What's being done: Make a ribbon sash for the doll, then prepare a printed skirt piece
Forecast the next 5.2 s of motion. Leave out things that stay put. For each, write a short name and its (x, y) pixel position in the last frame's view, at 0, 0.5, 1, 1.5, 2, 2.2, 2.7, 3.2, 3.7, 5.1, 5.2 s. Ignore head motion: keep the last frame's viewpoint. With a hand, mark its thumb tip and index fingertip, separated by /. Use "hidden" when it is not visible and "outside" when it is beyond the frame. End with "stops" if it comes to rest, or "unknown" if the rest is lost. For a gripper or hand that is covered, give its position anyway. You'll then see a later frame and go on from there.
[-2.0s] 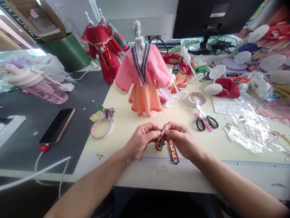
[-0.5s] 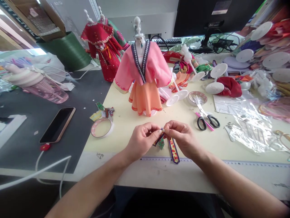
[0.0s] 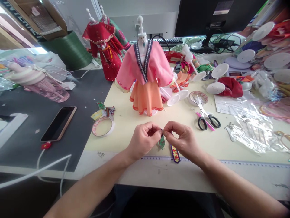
navy-edged yellow and red ribbon strip: (160, 136) (158, 133) (158, 134) (157, 134) (157, 136) (158, 137) (156, 135) (158, 134) (160, 132) (156, 132) (155, 131)
small white tape backing piece: hidden hidden hidden hidden hidden hidden hidden hidden (163, 129) (170, 125) (180, 116)
left hand: (162, 132)/(161, 135) (160, 130)/(160, 134) (160, 133)/(161, 137) (159, 131)/(160, 134) (162, 134)/(162, 137) (160, 133)/(161, 137) (159, 130)/(161, 135) (161, 132)/(162, 136) (161, 130)/(161, 134) (159, 123)/(159, 125) (159, 122)/(157, 123)
right hand: (166, 134)/(166, 137) (166, 130)/(164, 134) (167, 134)/(166, 137) (165, 131)/(165, 134) (167, 134)/(166, 138) (167, 135)/(167, 138) (165, 132)/(165, 136) (167, 135)/(166, 139) (166, 131)/(168, 134) (172, 126)/(173, 130) (183, 118)/(183, 121)

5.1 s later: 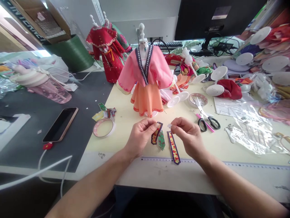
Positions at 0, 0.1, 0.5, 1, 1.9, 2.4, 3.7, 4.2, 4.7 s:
navy-edged yellow and red ribbon strip: (156, 133) (155, 132) (153, 130) (153, 131) (153, 131) (153, 131) (159, 139) (157, 155) (152, 149)
small white tape backing piece: (169, 126) (180, 118) (202, 96) (197, 99) hidden hidden hidden hidden hidden
left hand: (159, 124)/(159, 126) (159, 123)/(157, 124) (157, 122)/(156, 125) (158, 122)/(157, 125) (157, 122)/(156, 125) (157, 122)/(156, 125) (164, 129)/(168, 133) (162, 149)/(161, 140) (154, 151)/(156, 145)
right hand: (172, 127)/(173, 131) (183, 120)/(182, 122) (208, 97)/(205, 98) (202, 100)/(199, 101) (204, 103)/(196, 100) (205, 103)/(197, 97) (168, 129)/(168, 134) (165, 136)/(164, 140) (157, 131)/(156, 134)

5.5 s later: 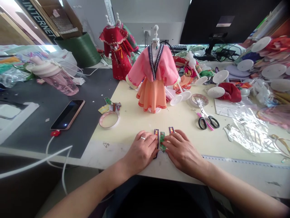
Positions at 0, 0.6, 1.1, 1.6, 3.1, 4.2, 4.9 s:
navy-edged yellow and red ribbon strip: (173, 140) (173, 141) (174, 145) (174, 145) (173, 149) stops
left hand: (159, 148)/(160, 141) (157, 151)/(159, 144) (152, 151)/(156, 144) (155, 152)/(158, 145) stops
right hand: (167, 148)/(162, 146) (174, 151)/(168, 146) (179, 155)/(171, 151) (171, 156)/(164, 150) (177, 156)/(170, 150) stops

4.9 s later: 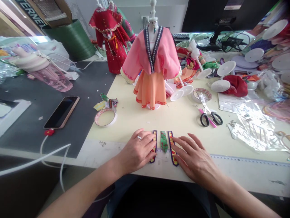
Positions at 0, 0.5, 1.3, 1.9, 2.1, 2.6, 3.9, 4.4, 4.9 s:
wide yellow ribbon: (100, 106) (100, 106) (98, 106) (84, 93) (84, 98) (89, 99) (167, 147) (168, 142) (164, 128)
left hand: (155, 152)/(156, 144) (155, 152)/(158, 143) (90, 101)/(93, 99) (73, 88)/(74, 88) (72, 86)/(73, 87) (83, 91)/(80, 90) (158, 150)/(156, 148) (150, 136)/(147, 142) (148, 127)/(142, 132)
right hand: (177, 154)/(170, 147) (177, 154)/(169, 147) (181, 152)/(175, 147) (181, 152)/(175, 145) (181, 152)/(176, 145) (181, 152)/(175, 146) (186, 144)/(187, 149) (187, 143)/(187, 146) (179, 127)/(181, 125)

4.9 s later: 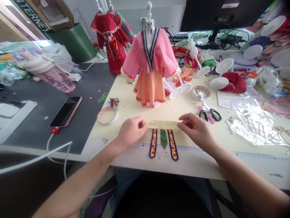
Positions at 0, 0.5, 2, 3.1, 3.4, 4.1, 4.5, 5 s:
wide yellow ribbon: (164, 125) (163, 126) (155, 109) (159, 117) (167, 125) (162, 126) (162, 126) (162, 123)
left hand: (148, 124)/(142, 129) (148, 126)/(141, 131) (147, 104)/(153, 103) (152, 112)/(152, 117) (157, 116)/(154, 123) (150, 123)/(144, 129) (150, 124)/(144, 129) (149, 117)/(147, 120)
right hand: (177, 123)/(180, 121) (177, 125)/(178, 122) (179, 127)/(178, 125) (177, 130)/(177, 109) (177, 126)/(174, 117) (175, 124)/(175, 118) (175, 124)/(175, 118) (174, 128)/(173, 121)

